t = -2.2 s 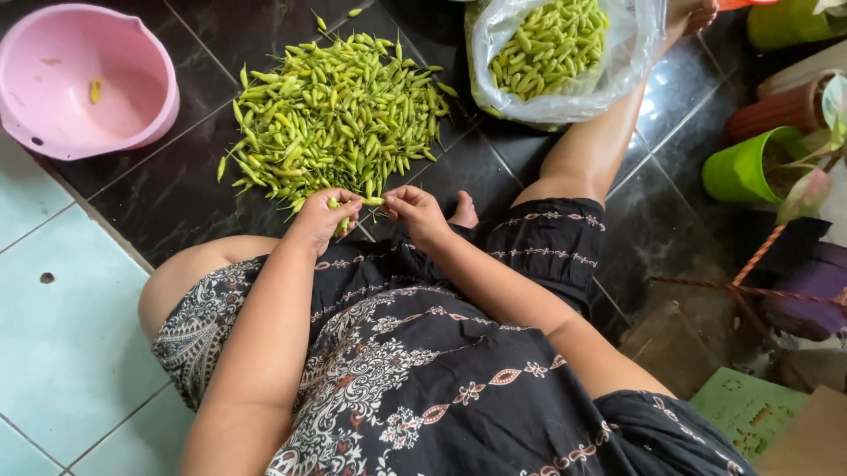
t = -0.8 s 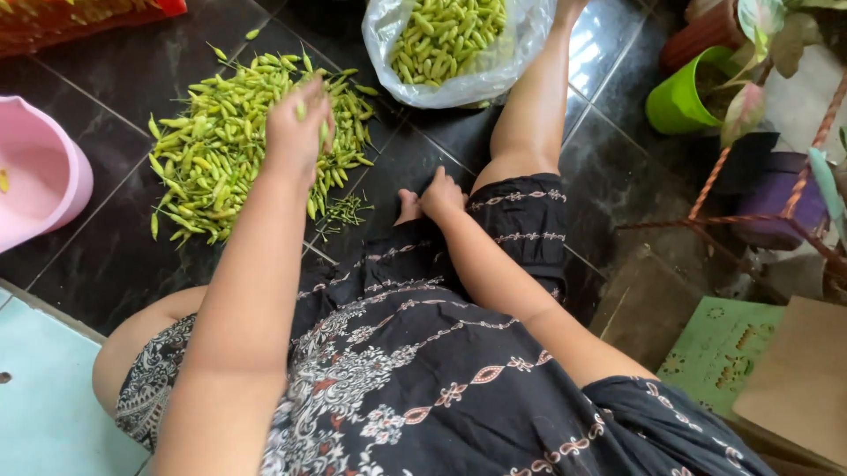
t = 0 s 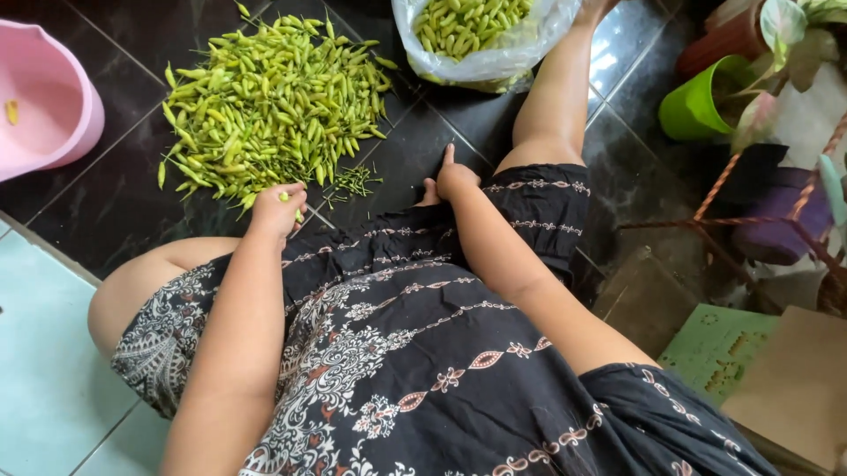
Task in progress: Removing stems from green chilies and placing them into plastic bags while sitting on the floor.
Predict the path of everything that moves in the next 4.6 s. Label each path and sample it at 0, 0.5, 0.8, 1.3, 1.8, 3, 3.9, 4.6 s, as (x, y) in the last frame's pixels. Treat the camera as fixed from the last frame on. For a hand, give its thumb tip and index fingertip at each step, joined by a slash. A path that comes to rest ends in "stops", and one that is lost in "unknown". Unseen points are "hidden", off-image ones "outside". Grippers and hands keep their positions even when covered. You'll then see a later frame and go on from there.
left hand: (302, 187)/(297, 178) (305, 195)/(300, 186) (308, 196)/(303, 187) (308, 199)/(304, 190) (310, 201)/(306, 192) stops
right hand: (432, 181)/(457, 147) (430, 182)/(457, 147) (423, 170)/(429, 155) (419, 156)/(422, 155) (462, 149)/(463, 146) (449, 134)/(456, 137) outside (453, 145)/(459, 140)

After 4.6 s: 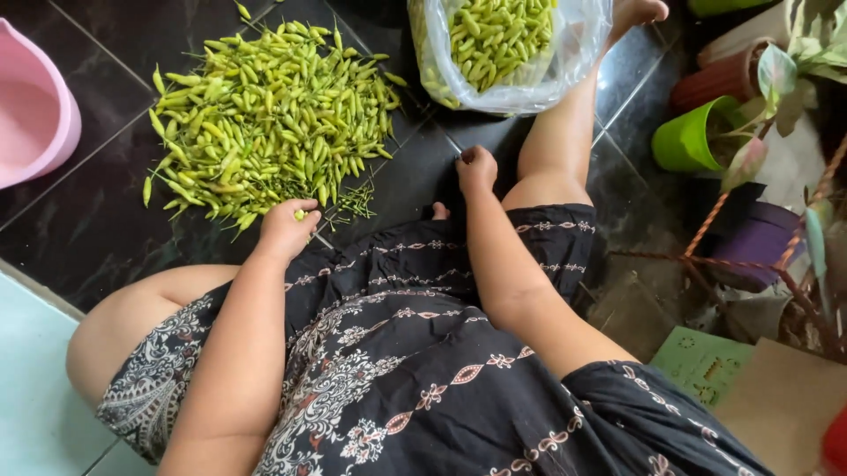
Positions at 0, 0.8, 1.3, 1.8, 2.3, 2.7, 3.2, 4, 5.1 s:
handful of green chilies: (302, 216) (305, 216) (312, 208) (310, 206) (305, 198) (298, 199) (293, 200) (250, 201) (290, 216)
left hand: (317, 217)/(314, 205) (321, 217)/(318, 206) (326, 212)/(323, 201) (324, 211)/(326, 198) (321, 197)/(320, 188) (314, 198)/(313, 188) (289, 169)/(295, 166) (236, 170)/(235, 163) (301, 180)/(300, 184)
right hand: (457, 161)/(464, 156) (456, 152)/(462, 154) outside outside (414, 14)/outside outside (409, 233)/(408, 224) (388, 200)/(390, 193) (302, 198)/(306, 192)

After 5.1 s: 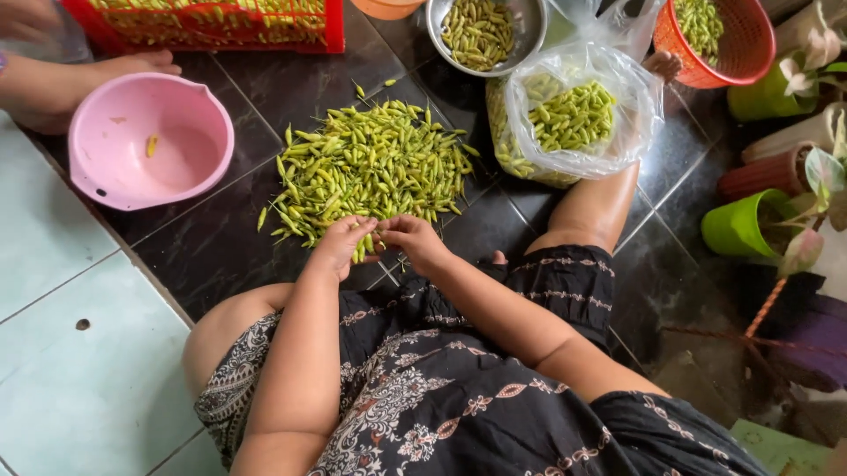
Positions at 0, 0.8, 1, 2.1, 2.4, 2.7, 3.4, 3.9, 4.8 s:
handful of green chilies: (361, 246) (354, 231) (355, 231) (358, 230) (344, 225) (344, 227) (344, 241) (342, 245) (334, 230)
yellowish green chili: hidden hidden hidden hidden (417, 186) (472, 49) (455, 45) (453, 67) hidden
left hand: (376, 215)/(373, 220) (364, 215)/(360, 212) (364, 214)/(360, 211) (370, 216)/(364, 214) (341, 200)/(338, 203) (338, 206)/(338, 207) (345, 228)/(348, 227) (344, 230)/(348, 232) (330, 205)/(332, 206)
right hand: (375, 230)/(379, 226) (397, 212)/(394, 216) (391, 219)/(392, 222) (392, 215)/(398, 221) (410, 187)/(411, 177) (466, 54)/(468, 55) (458, 51)/(456, 49) (454, 60)/(449, 60) (416, 137)/(416, 133)

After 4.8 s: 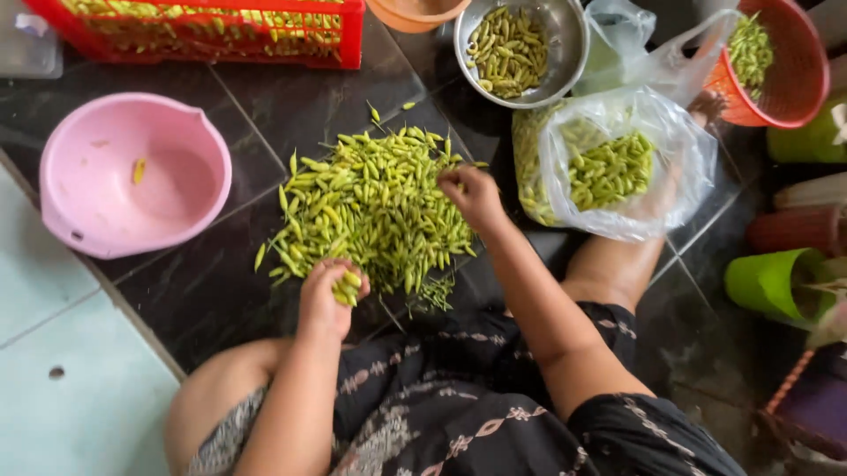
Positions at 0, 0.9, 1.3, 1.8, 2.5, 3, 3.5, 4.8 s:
left hand: (342, 260)/(344, 259) (518, 127)/(551, 124) (373, 222)/(383, 215) (275, 271)/(286, 268) (317, 270)/(329, 268) (310, 272)/(321, 272) (323, 268)/(328, 264) (379, 279)/(376, 263)
right hand: (441, 187)/(441, 182) (460, 322)/(460, 316) (462, 309)/(461, 302) (434, 292)/(433, 291) (473, 353)/(472, 336) (480, 373)/(489, 367) (467, 294)/(465, 284) (404, 262)/(406, 258)

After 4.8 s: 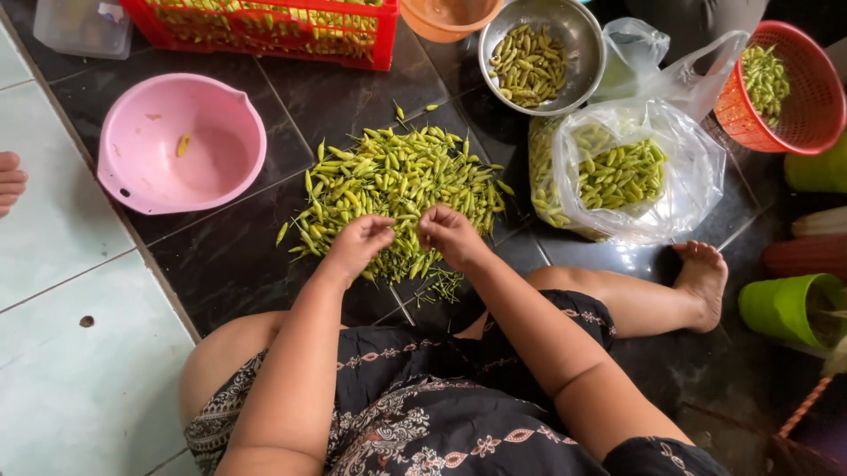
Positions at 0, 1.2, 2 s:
small green chili: (423, 237) (396, 249) (390, 245)
left hand: (395, 233)/(394, 222) (392, 256)/(391, 254) (392, 251)/(390, 247)
right hand: (419, 223)/(422, 220) (405, 242)/(409, 249) (407, 240)/(409, 244)

